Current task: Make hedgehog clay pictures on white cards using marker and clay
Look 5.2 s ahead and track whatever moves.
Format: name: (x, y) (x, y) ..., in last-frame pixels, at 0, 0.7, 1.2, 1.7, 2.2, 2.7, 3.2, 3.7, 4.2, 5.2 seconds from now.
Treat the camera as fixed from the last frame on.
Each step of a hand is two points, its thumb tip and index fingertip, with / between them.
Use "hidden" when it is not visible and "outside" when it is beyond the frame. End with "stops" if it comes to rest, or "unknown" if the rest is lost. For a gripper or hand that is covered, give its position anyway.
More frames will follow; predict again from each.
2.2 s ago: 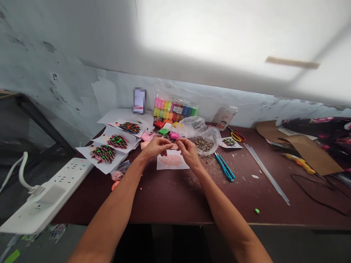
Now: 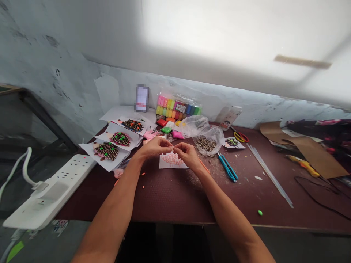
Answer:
thin peach clay strip: (173, 148) (171, 147) (166, 154) stops
left hand: (174, 151)/(173, 151) (168, 149)/(166, 150) (162, 155)/(163, 155) (159, 157)/(161, 157) (159, 156)/(161, 157) (159, 157)/(161, 158) (159, 157)/(161, 157) (159, 157)/(162, 157) (159, 156)/(162, 156) (163, 156)/(163, 157)
right hand: (173, 148)/(174, 151) (175, 145)/(174, 149) (169, 153)/(169, 155) (167, 156)/(167, 156) (168, 156)/(167, 158) (172, 157)/(166, 156) (172, 157)/(167, 157) (170, 159)/(166, 159) (173, 156)/(169, 156) (162, 155)/(163, 155)

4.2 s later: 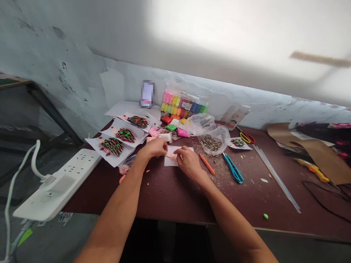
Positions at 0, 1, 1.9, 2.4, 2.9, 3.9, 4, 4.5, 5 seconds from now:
thin peach clay strip: (169, 155) (168, 153) (168, 153) (168, 152) (169, 144) (168, 150) (168, 150) (167, 153) (167, 154)
left hand: (163, 154)/(166, 154) (168, 154)/(167, 155) (164, 154)/(166, 155) (165, 150)/(169, 150) (165, 141)/(168, 146) (164, 150)/(169, 147) stops
right hand: (178, 154)/(173, 154) (167, 153)/(168, 153) (170, 155)/(170, 156) (171, 155)/(169, 154) (170, 154)/(168, 153) (170, 153)/(169, 155) (169, 153)/(169, 155) (175, 154)/(171, 153) (175, 156)/(170, 157)

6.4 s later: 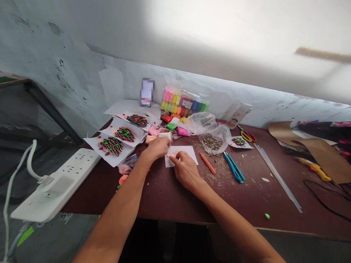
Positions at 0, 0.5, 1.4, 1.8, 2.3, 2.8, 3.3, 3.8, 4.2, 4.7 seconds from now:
right hand: (175, 162)/(169, 159) (174, 162)/(169, 162) (177, 159)/(173, 159) (178, 160)/(171, 158) (178, 161)/(171, 158) (176, 160)/(170, 157) (181, 159)/(173, 152) (178, 159)/(172, 157) (177, 161)/(167, 156) (172, 160)/(167, 158)

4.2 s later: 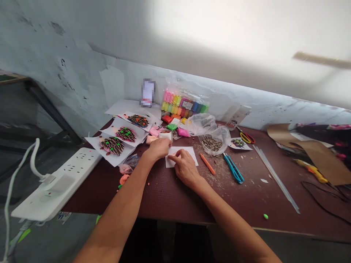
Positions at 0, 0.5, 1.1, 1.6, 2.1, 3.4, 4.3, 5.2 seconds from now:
white card with hedgehog drawing: (180, 156) (180, 156) (180, 156) (180, 156) (179, 156) (179, 148) stops
right hand: (177, 162)/(167, 156) (172, 160)/(167, 158) (177, 161)/(169, 157) (180, 158)/(174, 154) (187, 156)/(181, 153) (180, 161)/(175, 160) (180, 163)/(175, 163) (177, 166)/(173, 164)

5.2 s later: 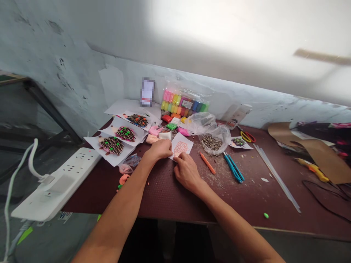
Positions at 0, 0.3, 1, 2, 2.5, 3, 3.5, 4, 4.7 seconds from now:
right hand: (177, 165)/(173, 163) (179, 165)/(172, 161) (179, 163)/(172, 158) (179, 163)/(173, 162) (178, 162)/(171, 158) (181, 161)/(172, 156) (181, 160)/(173, 157) (175, 159)/(172, 161) (183, 155)/(178, 154)

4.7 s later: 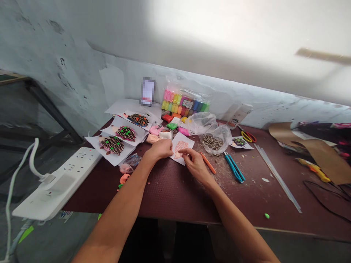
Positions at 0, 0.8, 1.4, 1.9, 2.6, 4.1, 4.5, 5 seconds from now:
right hand: (184, 155)/(178, 154) (184, 159)/(178, 159) (178, 163)/(174, 161) (178, 164)/(173, 161) (177, 165)/(175, 163) (179, 163)/(175, 159) (181, 160)/(176, 157) (179, 163)/(175, 161)

